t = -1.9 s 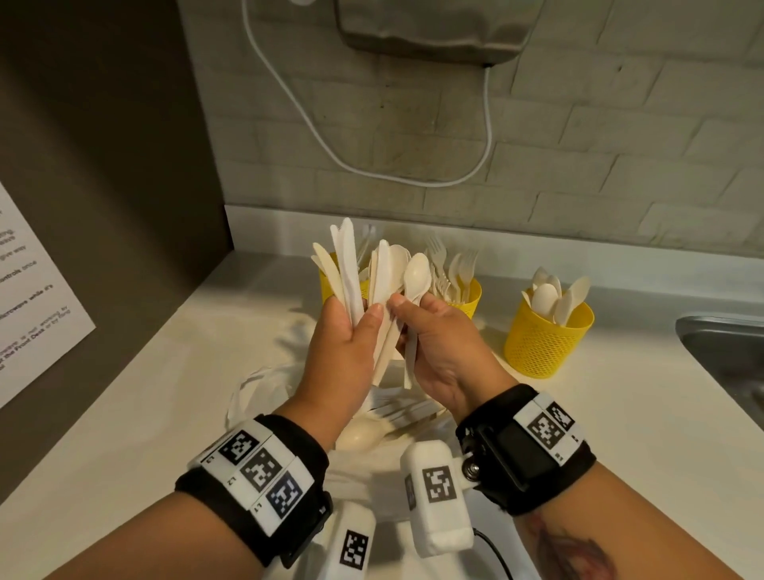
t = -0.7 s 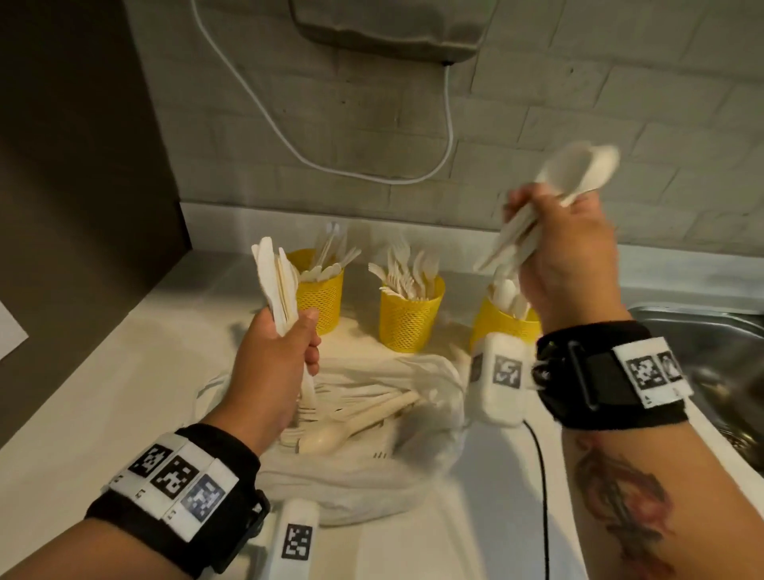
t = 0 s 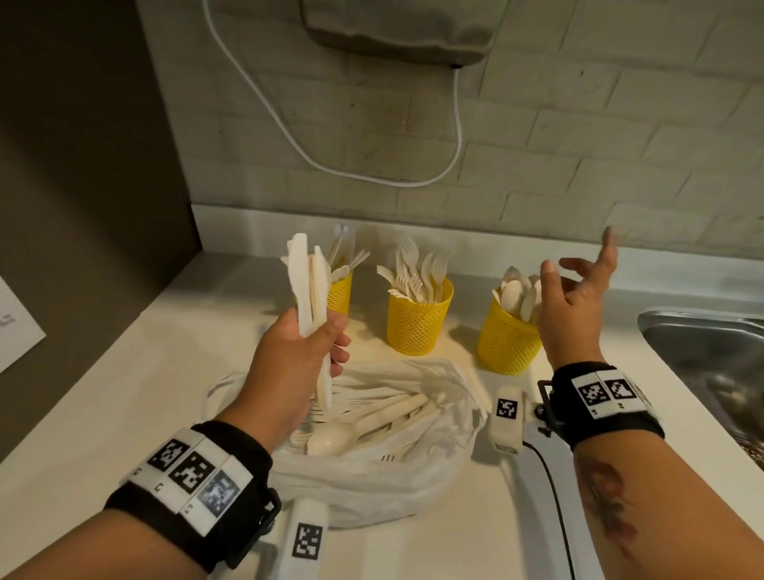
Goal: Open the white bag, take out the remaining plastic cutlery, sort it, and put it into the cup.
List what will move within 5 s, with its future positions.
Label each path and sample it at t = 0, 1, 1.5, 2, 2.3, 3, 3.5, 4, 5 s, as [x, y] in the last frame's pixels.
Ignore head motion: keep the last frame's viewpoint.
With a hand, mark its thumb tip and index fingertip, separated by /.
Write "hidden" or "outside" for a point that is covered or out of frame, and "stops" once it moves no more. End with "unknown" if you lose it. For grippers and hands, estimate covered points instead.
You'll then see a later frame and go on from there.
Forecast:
bunch of plastic knives: [313, 305] [339, 326] [389, 313] [355, 303] [362, 303] [363, 310] [387, 269] [373, 192] [324, 255]
single plastic spoon: hidden hidden [326, 310] [327, 307] [327, 305] [328, 300] [310, 345] [276, 321] [281, 276]
left hand: [338, 310]/[337, 309] [356, 324]/[362, 316] [339, 316]/[343, 312] [354, 337]/[346, 302] [350, 339]/[355, 305] [331, 310]/[351, 311] [312, 314]/[339, 335] [289, 315]/[304, 321] [288, 286]/[312, 297]
right hand: [549, 265]/[598, 233] [357, 320]/[358, 331] [405, 273]/[391, 279] [331, 303]/[332, 309] [354, 291]/[348, 295] [350, 291]/[345, 288] [382, 248]/[359, 255] [348, 187]/[347, 182] [297, 183]/[320, 177]

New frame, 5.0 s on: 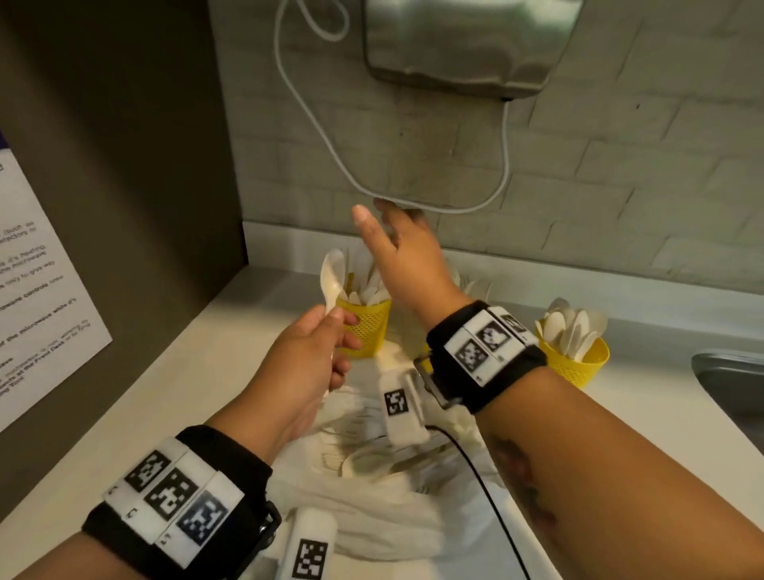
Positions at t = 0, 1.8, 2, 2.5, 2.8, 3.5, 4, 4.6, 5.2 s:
bunch of mixed plastic cutlery: hidden hidden hidden hidden hidden [439, 296] [395, 346] [356, 338] [339, 336]
small bunch of plastic forks: hidden hidden hidden hidden hidden hidden hidden [372, 332] [416, 333]

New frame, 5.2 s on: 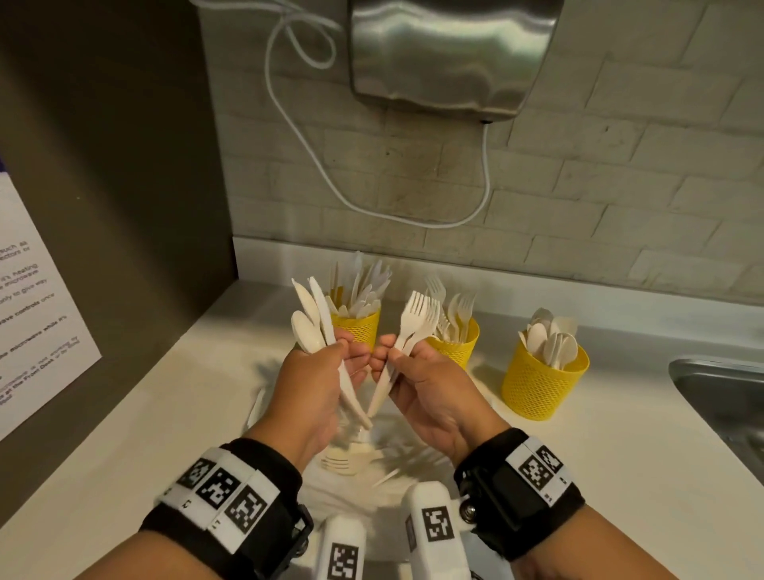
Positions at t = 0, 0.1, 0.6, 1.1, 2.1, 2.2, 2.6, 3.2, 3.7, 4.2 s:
bunch of mixed plastic cutlery: [328, 349] [327, 352] [349, 368] [373, 368] [360, 366] [345, 364] [312, 370] [319, 360] [322, 347] [402, 313]
small bunch of plastic forks: [403, 344] [408, 341] [447, 316] hidden hidden hidden hidden hidden hidden hidden
small bunch of plastic knives: hidden hidden hidden [390, 345] [408, 328] [408, 320] [383, 213] [354, 290] hidden hidden
left hand: [355, 345]/[354, 335] [344, 344]/[351, 348] [372, 353]/[381, 356] [399, 361]/[413, 353] [380, 349]/[393, 350] [362, 347]/[376, 351] [333, 360]/[339, 354] [344, 345]/[346, 344] [348, 344]/[345, 336] [404, 354]/[380, 324]
right hand: [391, 354]/[378, 341] [396, 348]/[384, 337] [459, 310]/[471, 296] [396, 314]/[404, 300] [406, 301]/[396, 309] [413, 287]/[402, 290] [389, 188]/[381, 181] [341, 285]/[362, 279] [329, 242]/[351, 215] [405, 291]/[379, 310]

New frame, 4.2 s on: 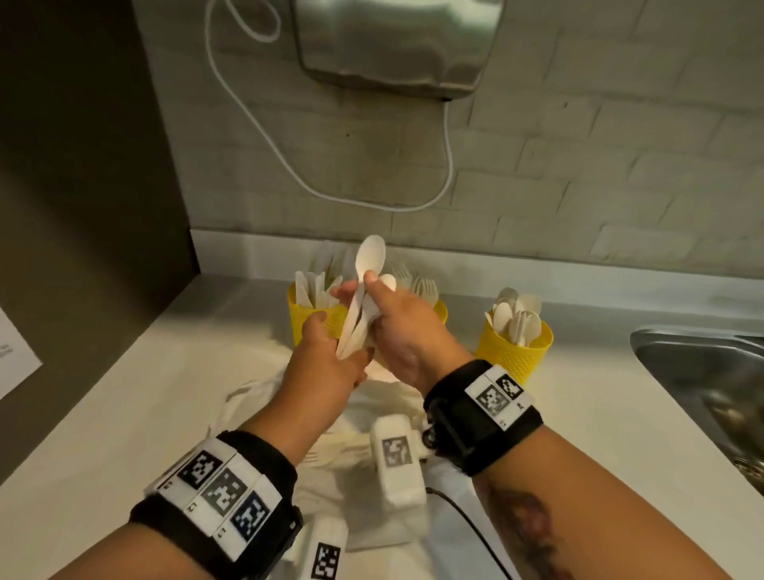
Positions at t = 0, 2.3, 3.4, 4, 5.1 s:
white plastic bag: [352, 472] [352, 472] hidden [361, 456] [361, 456]

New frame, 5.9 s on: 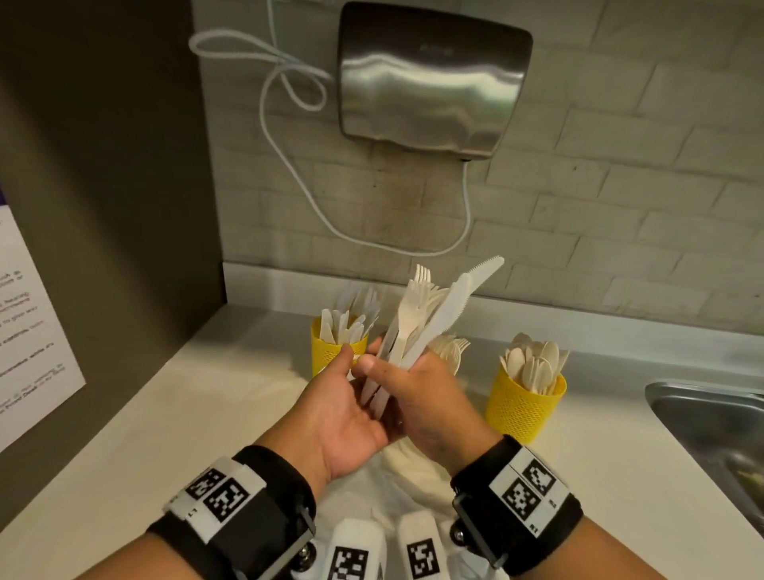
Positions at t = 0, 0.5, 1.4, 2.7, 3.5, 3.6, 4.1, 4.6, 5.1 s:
bunch of plastic forks and knives: [412, 335] [371, 350] [364, 383] [315, 385] [319, 367] [322, 364] [381, 416] [404, 413] [433, 335]
left hand: [355, 340]/[402, 350] [390, 359]/[396, 358] [384, 383]/[394, 363] [339, 372]/[338, 356] [356, 389]/[343, 372] [362, 377]/[347, 353] [384, 408]/[392, 388] [416, 435]/[410, 424] [438, 431]/[437, 405]
right hand: [359, 364]/[366, 354] [357, 414]/[347, 413] [408, 337]/[401, 341] [349, 299]/[349, 302] [366, 276]/[367, 267] [336, 306]/[349, 301] [393, 396]/[397, 407] [407, 395]/[395, 394] [415, 345]/[415, 322]

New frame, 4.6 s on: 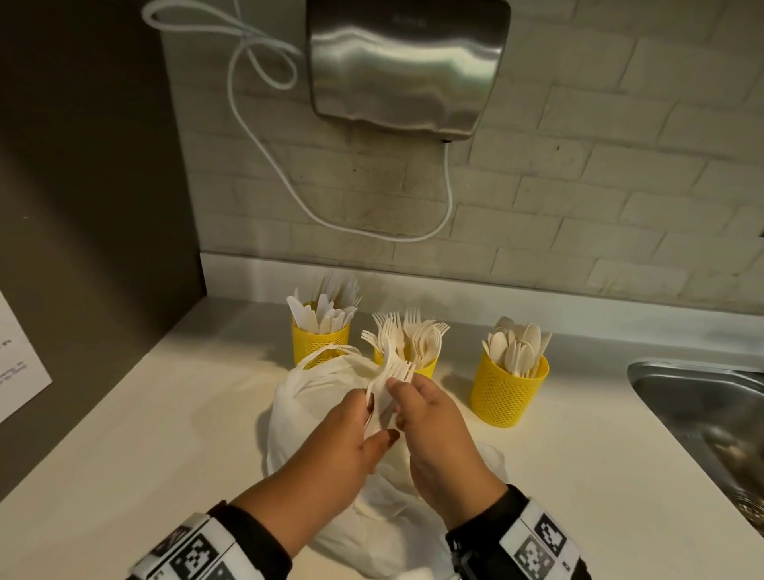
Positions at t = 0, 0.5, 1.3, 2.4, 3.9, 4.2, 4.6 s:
white plastic bag: [382, 478] [382, 478] [354, 484] [364, 510] [365, 528] [367, 514] [377, 539]
bunch of plastic forks and knives: [384, 401] [411, 320] [412, 325] hidden hidden hidden hidden
left hand: [396, 423]/[391, 411] [417, 417]/[417, 392] [335, 525]/[334, 468] [331, 555]/[337, 436] [314, 575]/[348, 441] [344, 549]/[378, 442] outside/[382, 467]
right hand: [387, 383]/[374, 382] [393, 331]/[392, 308] [398, 317]/[451, 254] [391, 346]/[386, 296] outside/[423, 552] outside/[433, 550] [478, 567]/[454, 550]

